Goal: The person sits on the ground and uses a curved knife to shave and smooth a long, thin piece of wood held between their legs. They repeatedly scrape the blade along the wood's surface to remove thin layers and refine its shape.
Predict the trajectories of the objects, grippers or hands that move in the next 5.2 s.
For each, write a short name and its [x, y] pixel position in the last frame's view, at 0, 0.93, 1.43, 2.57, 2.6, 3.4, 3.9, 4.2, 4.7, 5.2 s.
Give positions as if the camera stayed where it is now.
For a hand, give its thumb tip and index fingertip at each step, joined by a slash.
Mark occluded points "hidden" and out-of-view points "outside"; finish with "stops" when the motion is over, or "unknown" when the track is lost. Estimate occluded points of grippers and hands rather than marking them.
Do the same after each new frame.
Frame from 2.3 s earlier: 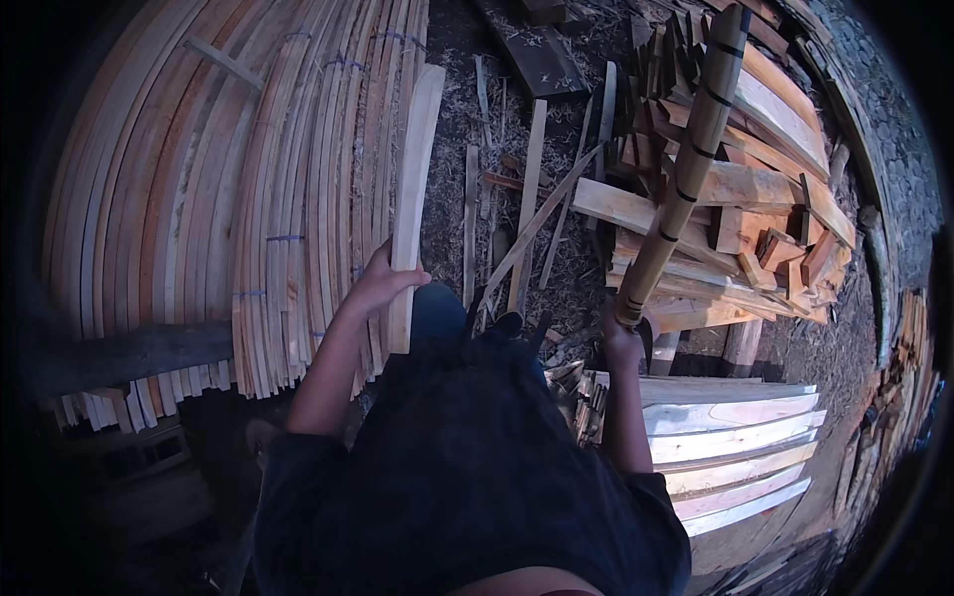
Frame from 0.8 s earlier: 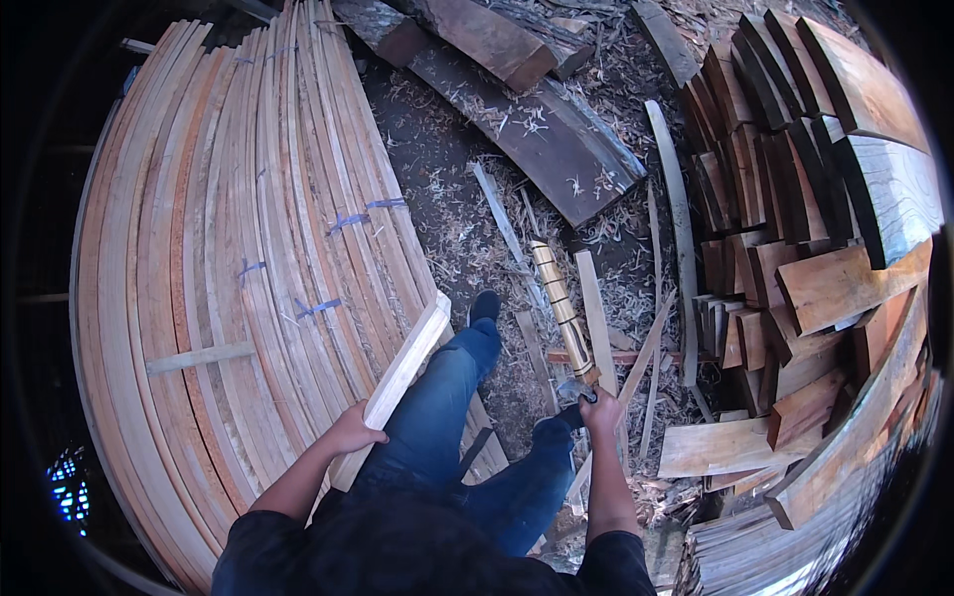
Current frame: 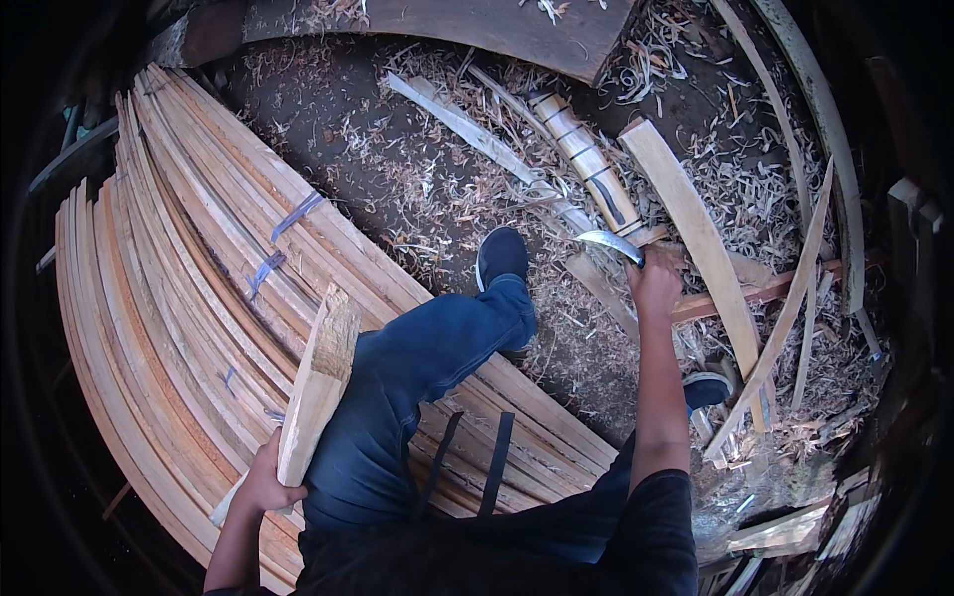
short pale wooden plank: [310, 402] [362, 352] [420, 544] outside outside outside outside outside [505, 579] [529, 548]
curved knife: [619, 247] [649, 546] outside outside outside outside outside outside outside outside
left hand: [305, 488]/[299, 425] [340, 427]/[336, 384] [392, 552]/[375, 524] [327, 569]/[300, 574] [329, 569]/[302, 576] [321, 462]/[271, 420] [322, 458]/[271, 413] [325, 456]/[275, 413] [336, 452]/[288, 408] [361, 453]/[329, 402]
right hand: [630, 263]/[649, 253] [611, 534]/[623, 534] [473, 588]/outside outside outside outside [548, 591]/outside [524, 589]/outside [513, 566]/[536, 577] [556, 549]/[567, 558]

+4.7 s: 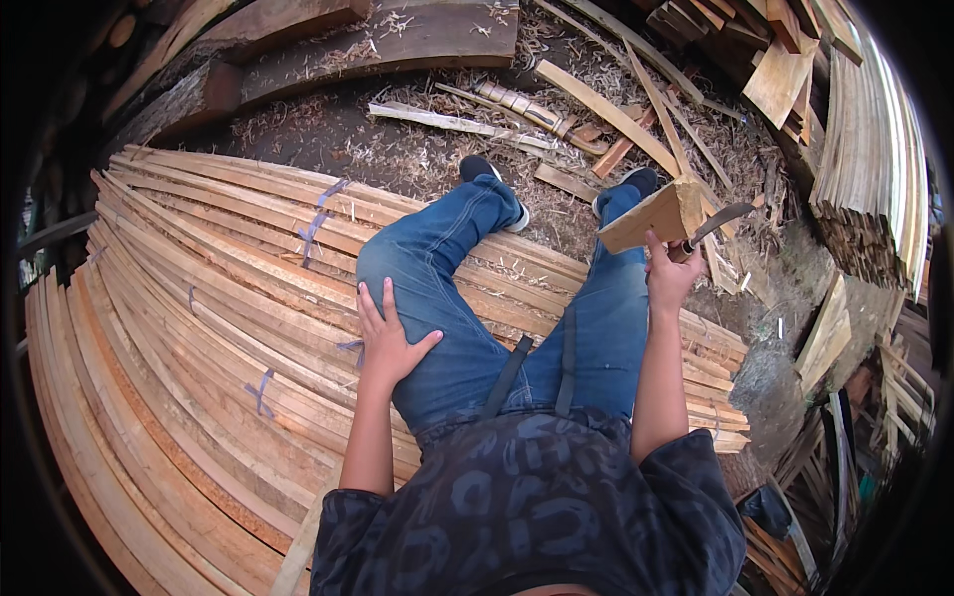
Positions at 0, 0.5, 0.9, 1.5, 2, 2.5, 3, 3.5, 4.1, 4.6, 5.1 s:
short pale wooden plank: [653, 218] [645, 224] [615, 222] [588, 197] stops
curved knife: [711, 225] [716, 245] [680, 235] hidden hidden hidden [727, 181] [710, 243] [798, 356] [654, 341] [747, 325]
long thin tapered wood strip: [464, 127] [464, 127] [464, 127] [464, 127] [450, 128] [399, 90] [340, 64] [392, 98] outside [280, 470] [402, 222]
left hand: [439, 335]/[386, 277] [466, 320]/[427, 257] [458, 288]/[424, 235] [465, 134]/[447, 144] [456, 132]/[460, 138] [420, 99]/[425, 101] [317, 59]/[329, 49] [474, 148]/[486, 92] outside/[176, 564] [146, 448]/[147, 376] [437, 373]/[440, 326]
right hand: [650, 230]/[672, 239] [662, 229]/[676, 240] [628, 227]/[642, 237] [613, 196]/[619, 201] [615, 195]/[617, 201] [620, 203]/[625, 209] [695, 196]/[689, 200] [622, 295]/[668, 308] [699, 376]/[713, 352] [587, 397]/[624, 378] [752, 324]/[766, 331]

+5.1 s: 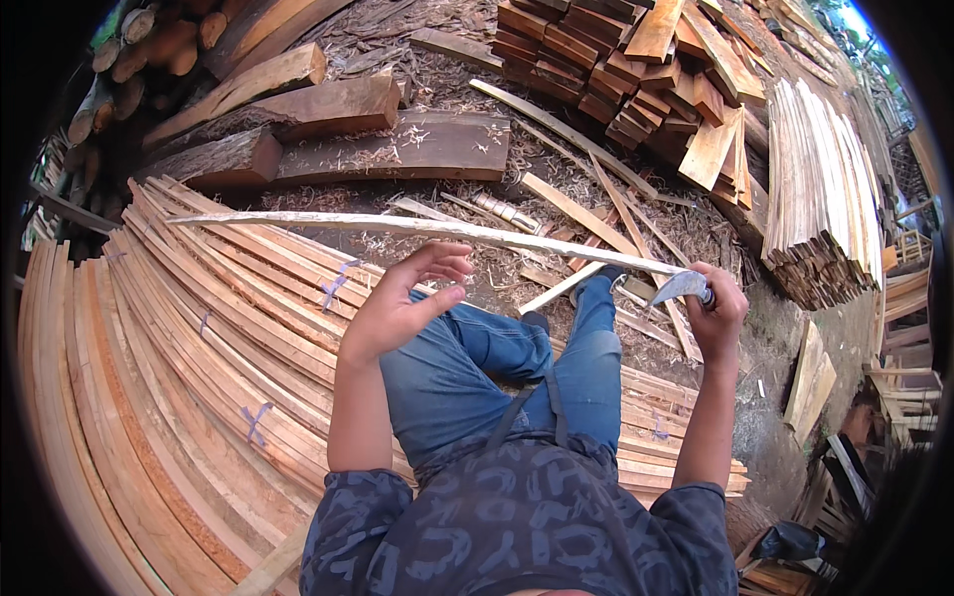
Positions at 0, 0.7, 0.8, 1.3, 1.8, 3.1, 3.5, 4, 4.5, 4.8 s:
curved knife: [684, 286] [684, 221] [664, 224] [446, 356] [446, 342] [535, 233] [552, 223] [525, 252] [477, 323] [530, 251]
long thin tapered wood strip: [440, 228] [535, 297] [536, 271] [476, 262] [485, 266] [480, 274] [486, 277] [484, 283] [491, 283] [469, 291]
left hand: [463, 298]/[467, 267] [415, 376]/[398, 381] [436, 386]/[413, 393] [456, 395]/[432, 409] [454, 378]/[444, 399] [455, 370]/[447, 393] [458, 374]/[450, 397] [458, 373]/[451, 394] [450, 380]/[440, 392] [427, 394]/[418, 403]
right hand: [689, 287]/[699, 283] [693, 233]/[701, 223] [665, 238]/[681, 238] [472, 370]/[489, 360] [474, 352]/[493, 346] [548, 257]/[566, 264] [565, 243]/[576, 250] [544, 272]/[562, 281] [502, 333]/[523, 331] [545, 272]/[562, 281]

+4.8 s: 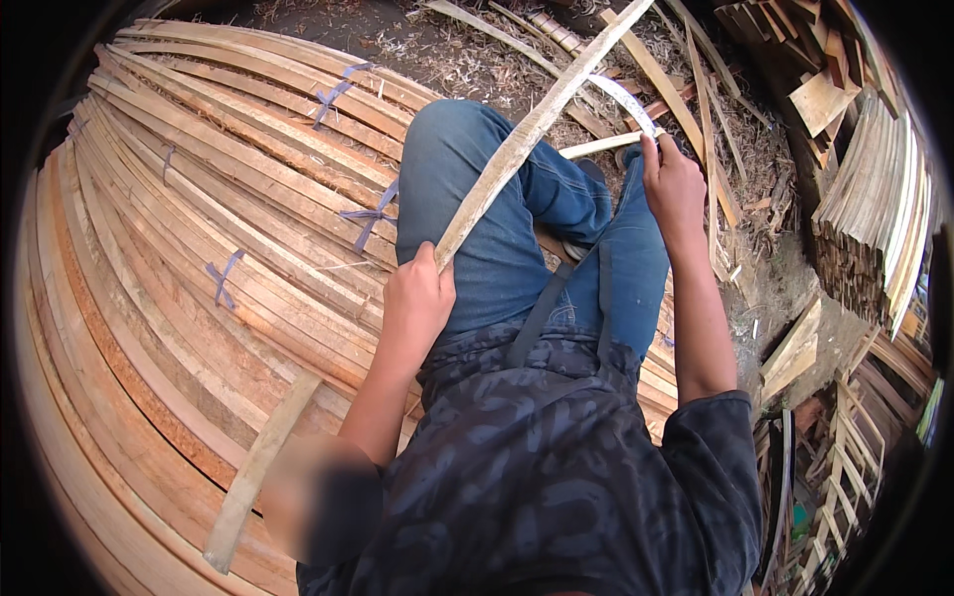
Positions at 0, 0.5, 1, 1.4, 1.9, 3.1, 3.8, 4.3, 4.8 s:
curved knife: [629, 103] [503, 188] [499, 189] [487, 219] [507, 181] [491, 198] [505, 155] [504, 187] [548, 163]
long thin tapered wood strip: [534, 128] [537, 121] [544, 120] [554, 123] [552, 121] [538, 127] [523, 129] [553, 136] [536, 142]
left hand: [448, 258]/[433, 267] [454, 249]/[439, 256] [452, 251]/[437, 257] [456, 251]/[440, 255] [455, 250]/[441, 252] [458, 231]/[451, 247] [461, 230]/[451, 246] [476, 238]/[462, 259] [466, 243]/[451, 266]
right hand: [644, 138]/[658, 156] [535, 218]/[566, 225] [533, 214]/[567, 219] [521, 235]/[560, 238] [541, 195]/[577, 204] [524, 207]/[569, 209] [530, 183]/[572, 193] [546, 196]/[587, 208] [572, 183]/[617, 198]

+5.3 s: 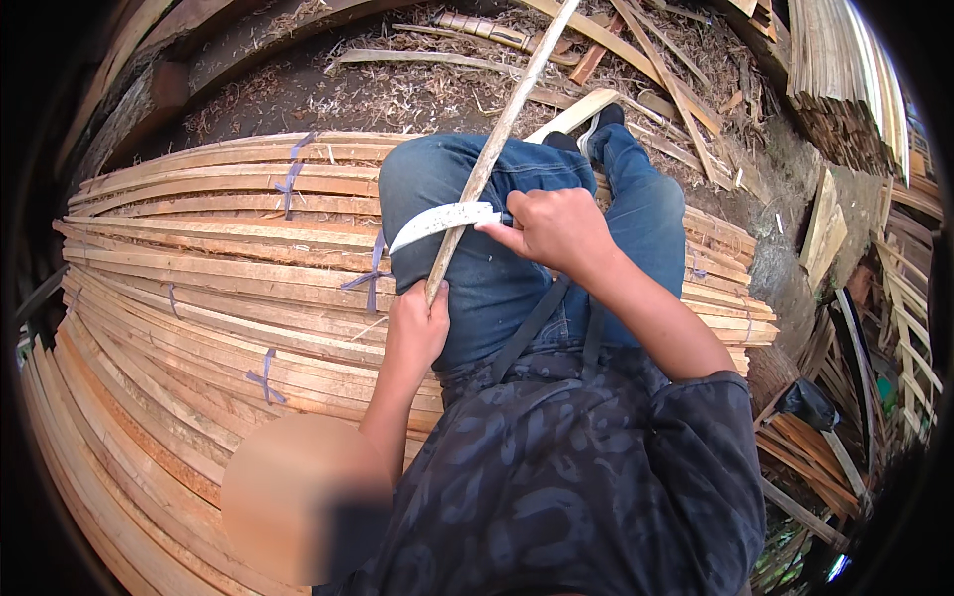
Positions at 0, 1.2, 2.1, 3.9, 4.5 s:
curved knife: [455, 216] [661, 49] [416, 270] [549, 34] [457, 229]
long thin tapered wood strip: [496, 142] [550, 133] [424, 139] [451, 163] [447, 144]
left hand: [443, 282]/[436, 302] [468, 295]/[453, 307] [437, 324]/[436, 339] [441, 317]/[422, 335] [441, 307]/[421, 326]
right hand: [490, 223]/[539, 217] [672, 82]/[679, 102] [451, 272]/[492, 249] [563, 59]/[602, 78] [481, 233]/[526, 208]

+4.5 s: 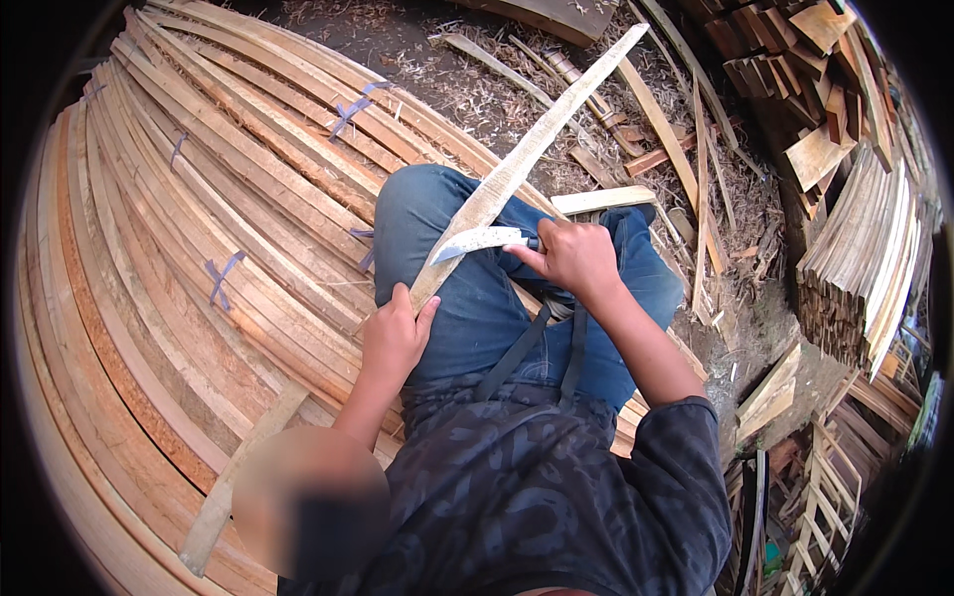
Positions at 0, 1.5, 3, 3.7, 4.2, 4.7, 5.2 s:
curved knife: [489, 238] [487, 214] [491, 215] [484, 235] [641, 151] [484, 227] [630, 182]
long thin tapered wood strip: [519, 162] [518, 167] [509, 166] [518, 186] [505, 181] [498, 191] [502, 191]
right hand: [509, 253]/[555, 251] [527, 208]/[572, 222] [513, 231]/[564, 235] [501, 271]/[533, 284] [636, 185]/[644, 206] [504, 248]/[544, 258] [630, 209]/[643, 235]

